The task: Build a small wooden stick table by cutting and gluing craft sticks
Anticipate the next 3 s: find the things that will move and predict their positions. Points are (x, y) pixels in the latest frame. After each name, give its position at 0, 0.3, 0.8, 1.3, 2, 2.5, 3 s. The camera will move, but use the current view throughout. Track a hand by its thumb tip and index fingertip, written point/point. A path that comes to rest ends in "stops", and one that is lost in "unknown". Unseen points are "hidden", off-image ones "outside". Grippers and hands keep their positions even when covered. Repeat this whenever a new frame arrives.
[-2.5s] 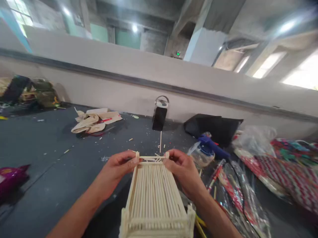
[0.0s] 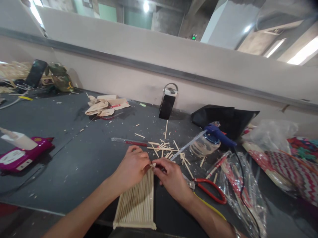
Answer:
small wooden stick table: (138, 197) (137, 197) (137, 197) (136, 197) (141, 197) (164, 180) (168, 189)
left hand: (149, 165)/(150, 169) (149, 164)/(150, 170) (148, 163)/(149, 170) (133, 167)/(134, 148) (131, 185)/(130, 176) (141, 156)/(155, 154) (155, 163)/(165, 163)
right hand: (155, 168)/(149, 167) (155, 168)/(149, 166) (155, 168)/(149, 167) (161, 174)/(157, 162) (153, 184)/(154, 193) (175, 167)/(173, 185) (190, 147)/(183, 136)

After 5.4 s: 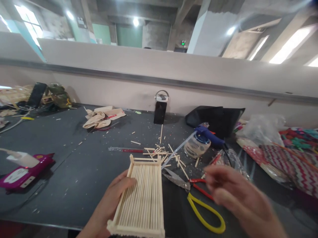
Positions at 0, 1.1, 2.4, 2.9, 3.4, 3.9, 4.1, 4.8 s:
small wooden stick table: (142, 196) (143, 204) (149, 204) (147, 202) (140, 198) (143, 210) (146, 209) (140, 174)
left hand: (138, 180)/(141, 168) (141, 187)/(144, 175) (145, 190)/(144, 174) (143, 188)/(143, 173) (140, 183)/(143, 174) (141, 198)/(150, 189) (142, 195)/(149, 183) (129, 174)/(132, 166)
right hand: (200, 187)/(197, 169) (230, 170)/(228, 171) (170, 169)/(170, 172) (202, 178)/(201, 190) unknown

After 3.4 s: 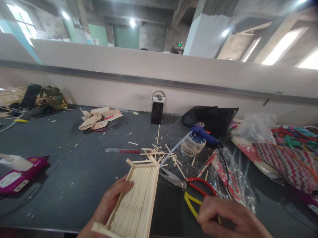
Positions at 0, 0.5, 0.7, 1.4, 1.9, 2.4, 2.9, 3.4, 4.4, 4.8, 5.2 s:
small wooden stick table: (136, 198) (139, 210) (142, 210) (136, 175) (146, 183) (145, 178) (144, 180) (139, 176) (145, 176) (152, 179) (139, 182)
left hand: (136, 184)/(140, 175) (137, 198)/(146, 189) (138, 195)/(145, 184) (125, 175)/(128, 167) (129, 186)/(139, 181) (135, 174)/(143, 164) (141, 175)/(144, 164) (138, 186)/(141, 172) (132, 189)/(142, 180) (145, 190)/(144, 201) (138, 169)/(140, 163)

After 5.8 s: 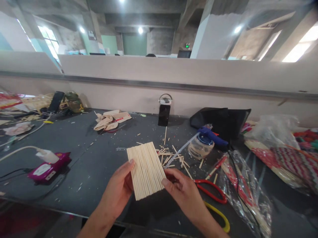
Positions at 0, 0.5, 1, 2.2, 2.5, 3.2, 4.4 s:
small wooden stick table: (146, 170) (123, 169) (127, 171) (130, 169) (130, 169) (131, 170) (134, 182)
left hand: (137, 161)/(144, 158) (122, 157)/(130, 162) (134, 155)/(136, 156) (114, 176)/(112, 169) (113, 175)/(111, 168) (103, 177)/(105, 166) (118, 179)/(116, 172)
right hand: (163, 180)/(160, 174) (164, 189)/(160, 181) (161, 192)/(157, 187) (152, 175)/(144, 167) (153, 174)/(144, 167) (152, 168)/(148, 157) (148, 172)/(152, 179)

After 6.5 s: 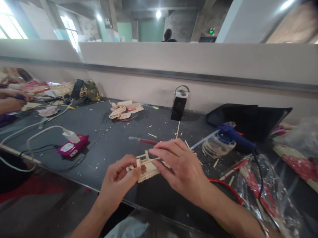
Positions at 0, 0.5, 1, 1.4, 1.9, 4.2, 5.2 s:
small wooden stick table: (148, 168) (142, 167) (142, 166) (141, 165) (148, 161) (147, 163) (146, 180)
blue hot glue gun: (234, 136) (234, 136) (234, 136) (234, 136) (234, 136) hidden (168, 158)
left hand: (142, 166)/(142, 174) (136, 162)/(139, 166) (138, 160)/(142, 161) (137, 159)/(142, 158) (135, 151)/(140, 153) (134, 153)/(135, 153) (142, 155)/(144, 156)
right hand: (156, 161)/(149, 154) (143, 158)/(143, 163) (144, 159)/(144, 164) (143, 157)/(143, 162) (185, 140)/(181, 139) unknown

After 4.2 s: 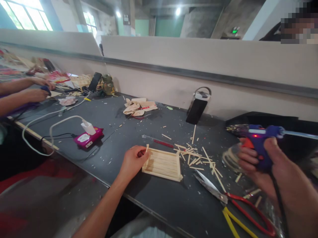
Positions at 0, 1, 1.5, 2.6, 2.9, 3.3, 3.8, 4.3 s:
small wooden stick table: (162, 165) (160, 183) (162, 183) (160, 185) (160, 186) (160, 185) (160, 183) (160, 183)
blue hot glue gun: hidden (188, 162) (184, 150) (171, 167) (169, 168) (182, 151) (171, 144) (170, 144)
left hand: (148, 152)/(149, 153) (156, 156)/(158, 157) (155, 154)/(158, 159) stops

